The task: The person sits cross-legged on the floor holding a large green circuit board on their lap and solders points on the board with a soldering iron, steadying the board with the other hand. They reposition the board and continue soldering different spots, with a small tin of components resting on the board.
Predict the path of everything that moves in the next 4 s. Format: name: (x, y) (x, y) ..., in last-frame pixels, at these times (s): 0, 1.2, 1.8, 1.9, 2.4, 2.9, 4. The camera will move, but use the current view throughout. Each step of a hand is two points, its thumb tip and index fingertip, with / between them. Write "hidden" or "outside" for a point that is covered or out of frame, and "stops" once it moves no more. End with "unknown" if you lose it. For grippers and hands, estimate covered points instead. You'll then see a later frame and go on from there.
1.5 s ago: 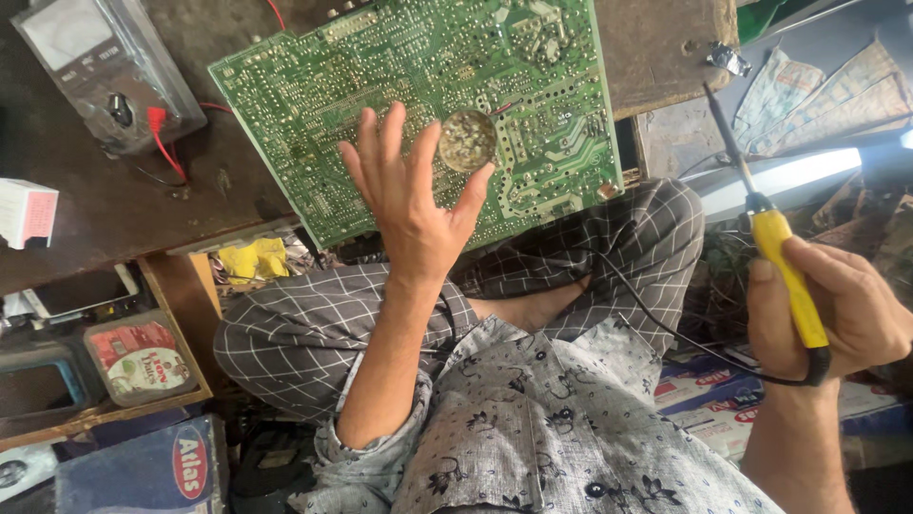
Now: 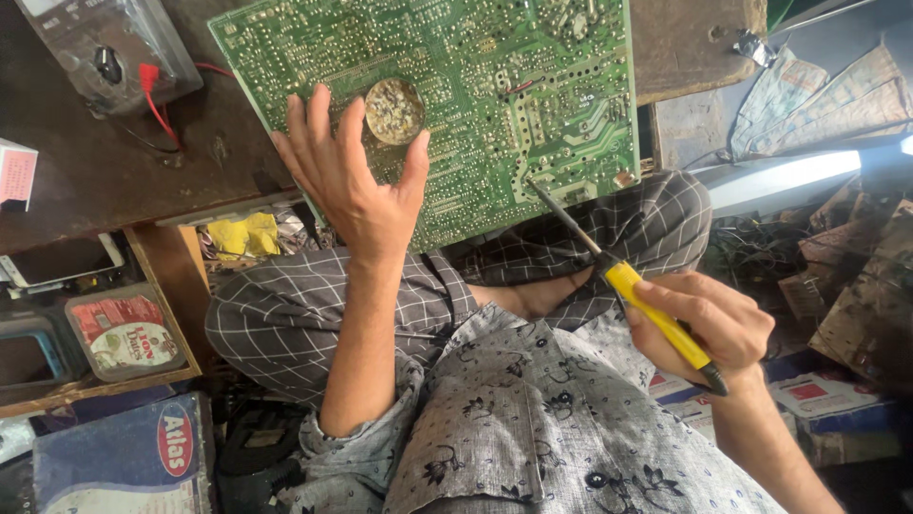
yellow-handled soldering iron: (616, 271) (618, 239) (652, 236) (655, 233) (655, 268) (684, 227) (678, 263)
right hand: (642, 297)/(650, 286) (630, 272)/(641, 254) (676, 258)/(682, 250) (677, 256)/(679, 247) (681, 285)/(680, 276) (716, 255)/(713, 247) (714, 278)/(708, 271)

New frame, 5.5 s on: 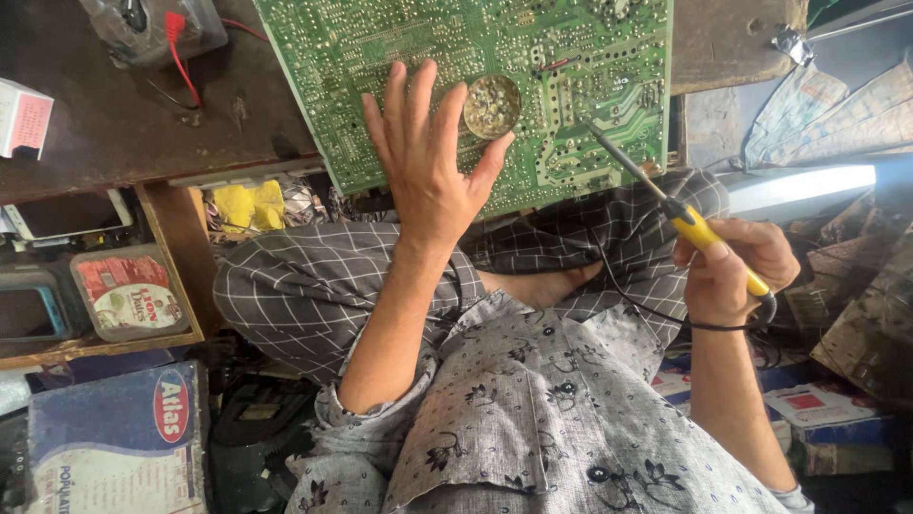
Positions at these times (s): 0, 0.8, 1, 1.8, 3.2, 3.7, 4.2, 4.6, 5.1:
yellow-handled soldering iron: (683, 218) (664, 215) (658, 219) (617, 242) (684, 191) (667, 210) (653, 219) (659, 218) (675, 214)
right hand: (720, 244)/(715, 237) (694, 234)/(693, 226) (686, 237)/(686, 227) (622, 264)/(637, 257) (728, 204)/(715, 200) (701, 225)/(693, 214) (685, 236)/(681, 224) (692, 233)/(689, 222) (712, 232)/(708, 221)

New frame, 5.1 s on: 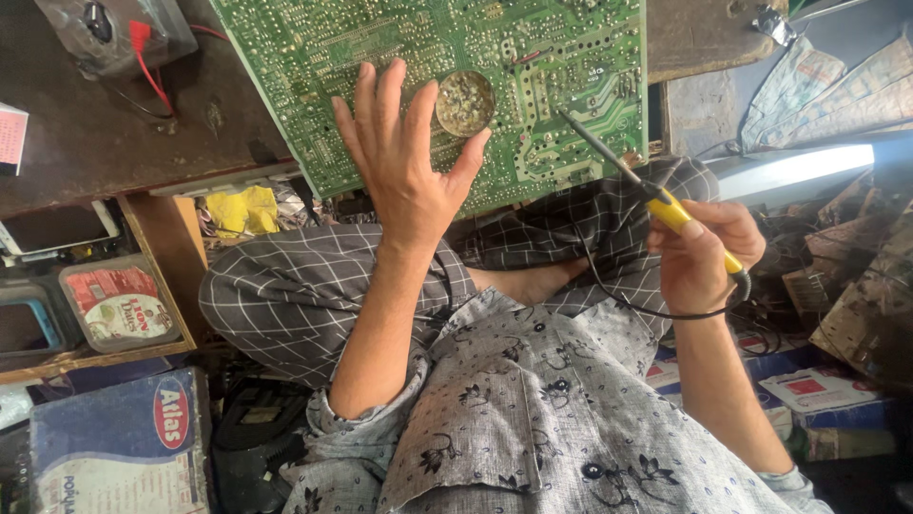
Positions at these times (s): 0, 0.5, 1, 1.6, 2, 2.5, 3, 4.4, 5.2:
yellow-handled soldering iron: (659, 204) (650, 205) (644, 207) (648, 201) (647, 200) (646, 207) (649, 209) (639, 209) (639, 209)
right hand: (697, 220)/(692, 210) (683, 225)/(682, 212) (675, 230)/(676, 217) (682, 217)/(673, 207) (680, 214)/(674, 207) (681, 223)/(677, 212) (682, 226)/(678, 213) (674, 228)/(670, 214) (669, 227)/(668, 216)

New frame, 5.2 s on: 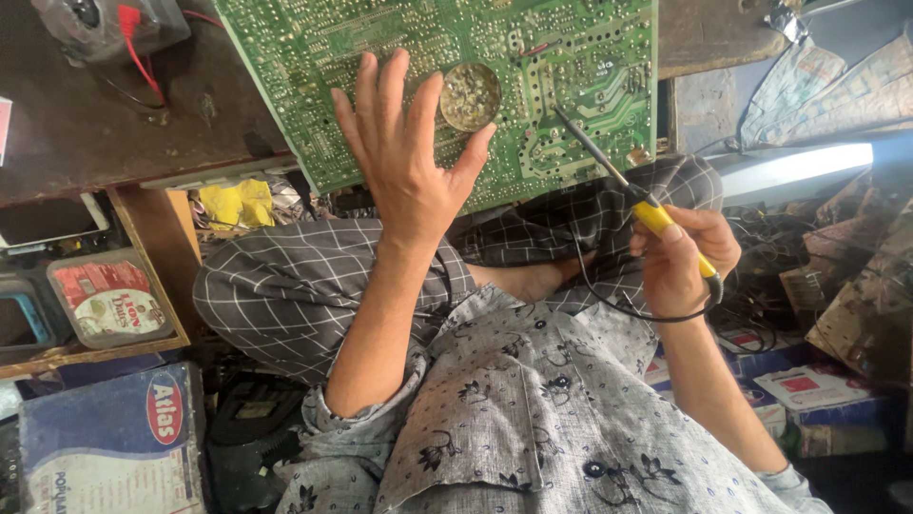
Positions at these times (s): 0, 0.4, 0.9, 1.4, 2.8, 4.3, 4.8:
yellow-handled soldering iron: (643, 208) (690, 202) (587, 188) (650, 239) (652, 210) (687, 182) (682, 183)
small round metal tin: (469, 96) (469, 97) (471, 96) (466, 97) (466, 98) (214, 104) (214, 104)
left hand: (492, 125)/(439, 81) (493, 126)/(439, 81) (498, 124)/(443, 79) (492, 126)/(437, 79) (491, 127)/(438, 80) (693, 461)/(750, 446) (689, 511)/outside
right hand: (674, 227)/(673, 215) (717, 228)/(709, 217) (614, 212)/(624, 201) (661, 268)/(680, 253) (682, 228)/(675, 219) (716, 204)/(705, 200) (711, 203)/(708, 201)

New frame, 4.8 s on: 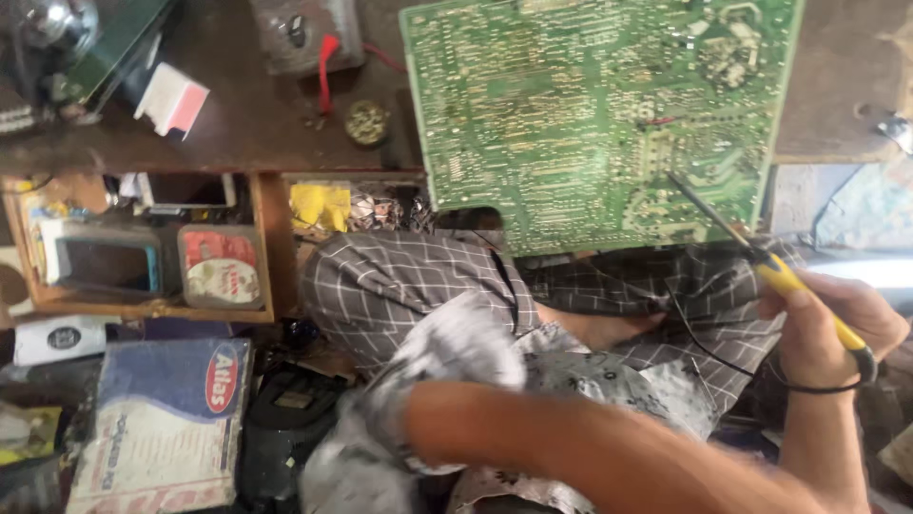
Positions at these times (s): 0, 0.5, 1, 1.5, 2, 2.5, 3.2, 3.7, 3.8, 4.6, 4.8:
yellow-handled soldering iron: (772, 268) (762, 279) (768, 278) (767, 280) (763, 286) (747, 280) (738, 283) (752, 286) (747, 287) (732, 283) (733, 283)
large green circuit board: (596, 119) (596, 119) (596, 119) (562, 120) (553, 123) (568, 126) (571, 126) (569, 126) (568, 128) (576, 122) (576, 122)
left hand: outside (404, 169)/(400, 149) (416, 172)/(407, 147) (427, 202)/(419, 165) (422, 202)/(418, 168) (417, 202)/(416, 169) (417, 204)/(413, 171) (416, 203)/(415, 168) (417, 204)/(415, 169) (426, 188)/(415, 174) (578, 201)/(579, 174)
right hand: (802, 293)/(796, 291) (787, 305)/(788, 305) (796, 303)/(795, 305) (796, 299)/(788, 300) (794, 313)/(784, 312) (773, 298)/(771, 288) (767, 301)/(760, 292) (786, 311)/(779, 300) (781, 312)/(774, 300) (762, 312)/(764, 298) (759, 308)/(762, 294)

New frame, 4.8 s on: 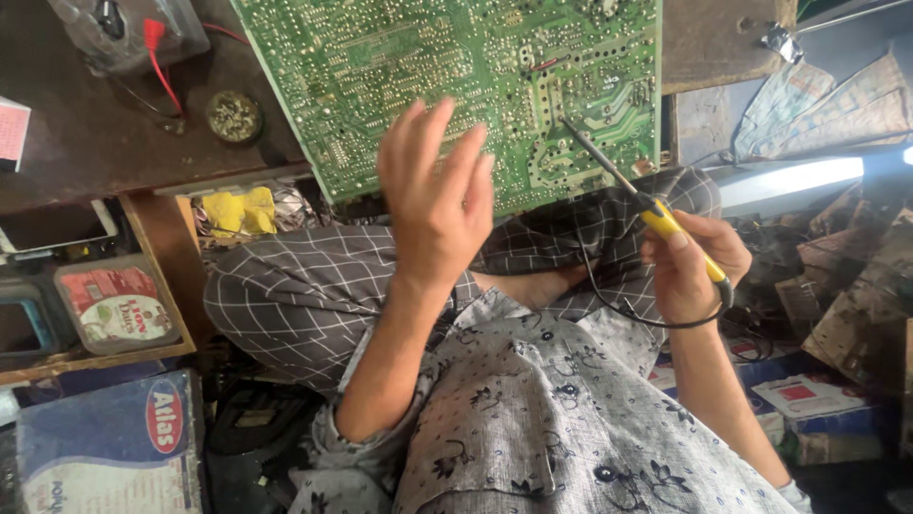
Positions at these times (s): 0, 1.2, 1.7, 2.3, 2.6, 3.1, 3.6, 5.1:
yellow-handled soldering iron: (653, 214) (659, 214) (661, 216) (658, 217) (657, 217) (658, 218) (642, 230) (623, 240)
left hand: (484, 160)/(476, 130) (516, 142)/(495, 87) (517, 142)/(496, 85) (518, 141)/(497, 85) (517, 142)/(496, 86) (515, 142)/(495, 85) (516, 141)/(495, 86) (672, 478)/(746, 420)
right hand: (680, 234)/(681, 220) (691, 235)/(687, 220) (690, 233)/(686, 218) (687, 232)/(683, 219) (687, 232)/(682, 218) (687, 232)/(682, 219) (650, 251)/(667, 241) (625, 266)/(645, 250)

